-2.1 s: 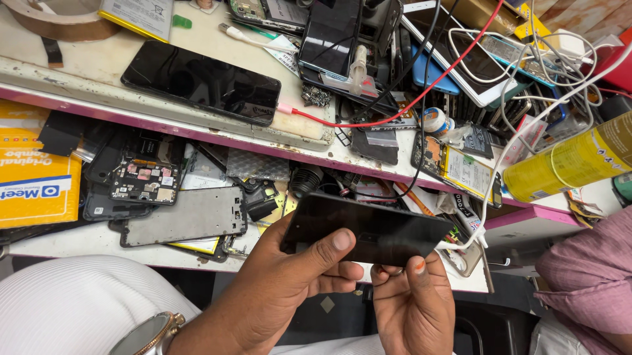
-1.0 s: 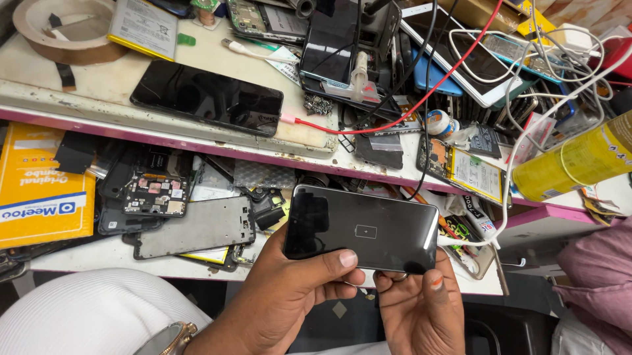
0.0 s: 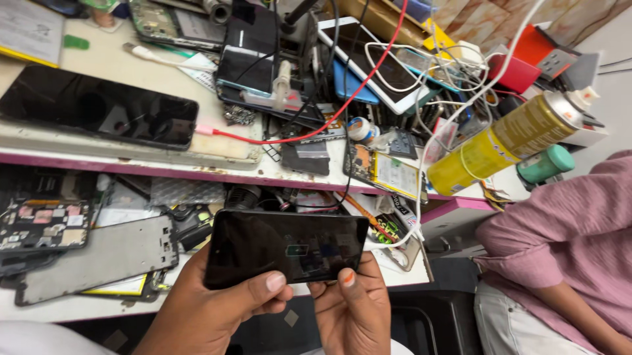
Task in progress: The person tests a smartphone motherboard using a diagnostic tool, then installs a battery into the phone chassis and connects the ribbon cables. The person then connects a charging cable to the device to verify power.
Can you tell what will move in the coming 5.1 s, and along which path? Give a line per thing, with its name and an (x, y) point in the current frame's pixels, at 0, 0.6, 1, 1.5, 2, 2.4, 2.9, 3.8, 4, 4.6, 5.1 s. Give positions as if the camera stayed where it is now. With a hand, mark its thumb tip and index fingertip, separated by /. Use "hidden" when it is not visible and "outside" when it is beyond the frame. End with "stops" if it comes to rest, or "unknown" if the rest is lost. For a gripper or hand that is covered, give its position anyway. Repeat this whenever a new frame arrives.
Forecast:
black smartphone with exposed battery: (286, 248) (275, 254) (273, 251) (287, 253) (297, 251) (314, 258) (325, 295) (306, 303) (301, 302) (299, 299) (297, 298)
white charging cable: (434, 138) (434, 138) (434, 138) (434, 138) (434, 138) (429, 134) (455, 139) (470, 159) (468, 163) (459, 155) (454, 159)
left hand: (272, 280)/(267, 249) (264, 279)/(254, 255) (251, 267)/(241, 247) (274, 279)/(270, 248) (276, 279)/(271, 247) (280, 287)/(280, 253) (287, 314)/(289, 280) (274, 295)/(271, 267) (272, 290)/(269, 265) (273, 290)/(263, 271) (271, 298)/(263, 279)
right hand: (347, 270)/(344, 246) (350, 267)/(340, 250) (353, 265)/(341, 253) (349, 267)/(343, 242) (349, 266)/(346, 240) (363, 264)/(359, 238) (378, 273)/(381, 251) (363, 298)/(370, 284) (357, 299)/(365, 289) (355, 293)/(365, 276) (345, 285)/(360, 271)

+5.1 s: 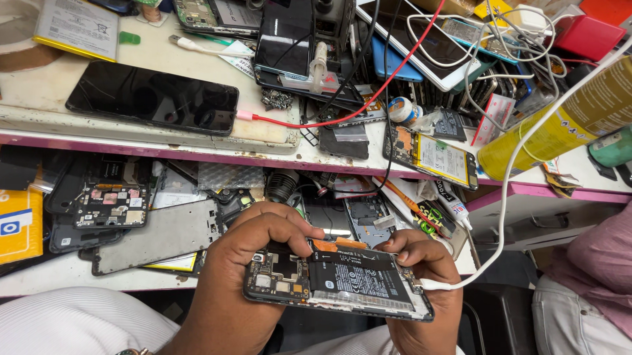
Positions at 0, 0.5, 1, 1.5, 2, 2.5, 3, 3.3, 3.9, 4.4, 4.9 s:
black smartphone with exposed battery: (338, 280) (323, 282) (333, 278) (343, 276) (354, 277) (363, 278) (368, 275) (368, 275) (365, 275) stops
white charging cable: (519, 146) (521, 155) (520, 150) (506, 143) (498, 139) (495, 130) (486, 127) (485, 127) (496, 123) (494, 126) (490, 128)
left hand: (312, 277)/(305, 256) (300, 270)/(295, 247) (311, 268)/(301, 248) (312, 273)/(302, 237) (304, 278)/(308, 253) (317, 292)/(310, 263) (323, 288)/(313, 271) (326, 289)/(311, 274) (323, 295)/(316, 284) (324, 296)/(316, 283) (321, 293)/(314, 277)
right hand: (387, 272)/(405, 259) (375, 282)/(391, 272) (385, 283)/(402, 275) (396, 280)/(411, 264) (407, 266)/(414, 250) (413, 256)/(419, 249) (412, 256)/(419, 247) (417, 251)/(420, 247) (409, 257)/(416, 248) (406, 262)/(416, 250) (403, 268)/(415, 254)

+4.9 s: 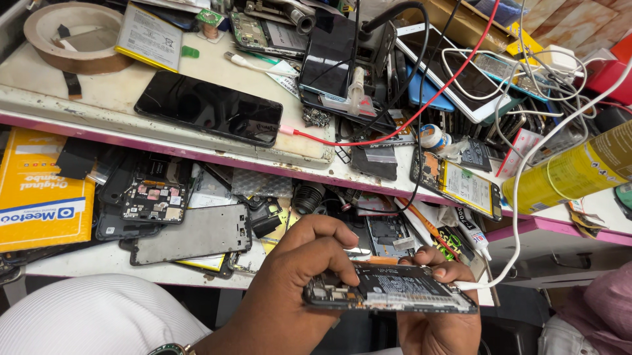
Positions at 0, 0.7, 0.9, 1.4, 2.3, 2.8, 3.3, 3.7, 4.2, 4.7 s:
black smartphone with exposed battery: (390, 288) (374, 261) (375, 265) (373, 265) (362, 251) (363, 246) (384, 254) (405, 261) (410, 242) (453, 195)
white charging cable: (525, 161) (518, 152) (518, 154) (516, 150) (531, 131) (528, 111) (580, 105) (554, 119) (535, 108) (560, 111)
left hand: (353, 301)/(350, 284) (353, 271)/(342, 256) (353, 270)/(343, 259) (350, 273)/(341, 260) (338, 261)/(331, 233) (340, 255)/(333, 223) (357, 259)/(348, 232) (300, 190)/(316, 180) (247, 147)/(278, 142) (242, 140)/(273, 139)
right hand: (429, 287)/(441, 275) (431, 276)/(424, 248) (431, 275)/(424, 249) (430, 273)/(422, 255) (421, 274)/(409, 254) (384, 273)/(366, 260) (401, 268)/(390, 251) (431, 272)/(412, 269) (442, 252)/(422, 261) (475, 213)/(466, 217)

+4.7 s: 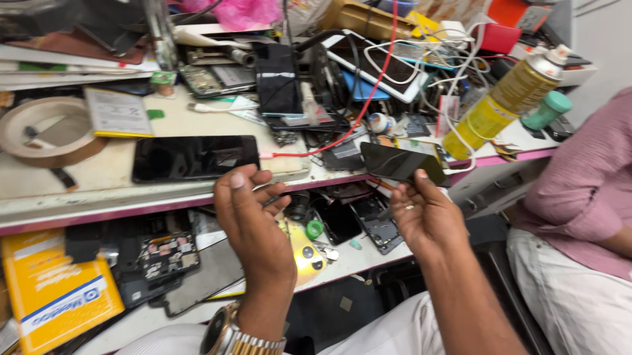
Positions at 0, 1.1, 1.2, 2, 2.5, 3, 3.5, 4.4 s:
black smartphone with exposed battery: (403, 165) (412, 159) (411, 159) (414, 158) (427, 154) (407, 157) (377, 154) (374, 149)
white charging cable: (454, 82) (478, 90) (479, 88) (482, 88) (486, 81) (498, 91) (487, 90) (454, 77)
right hand: (423, 173)/(417, 178) (423, 167)/(417, 170) (419, 167)/(413, 170) (427, 165)/(414, 173) (438, 163)/(427, 171) (421, 166)/(409, 176) (394, 160)/(385, 174) (462, 177)/(444, 182)

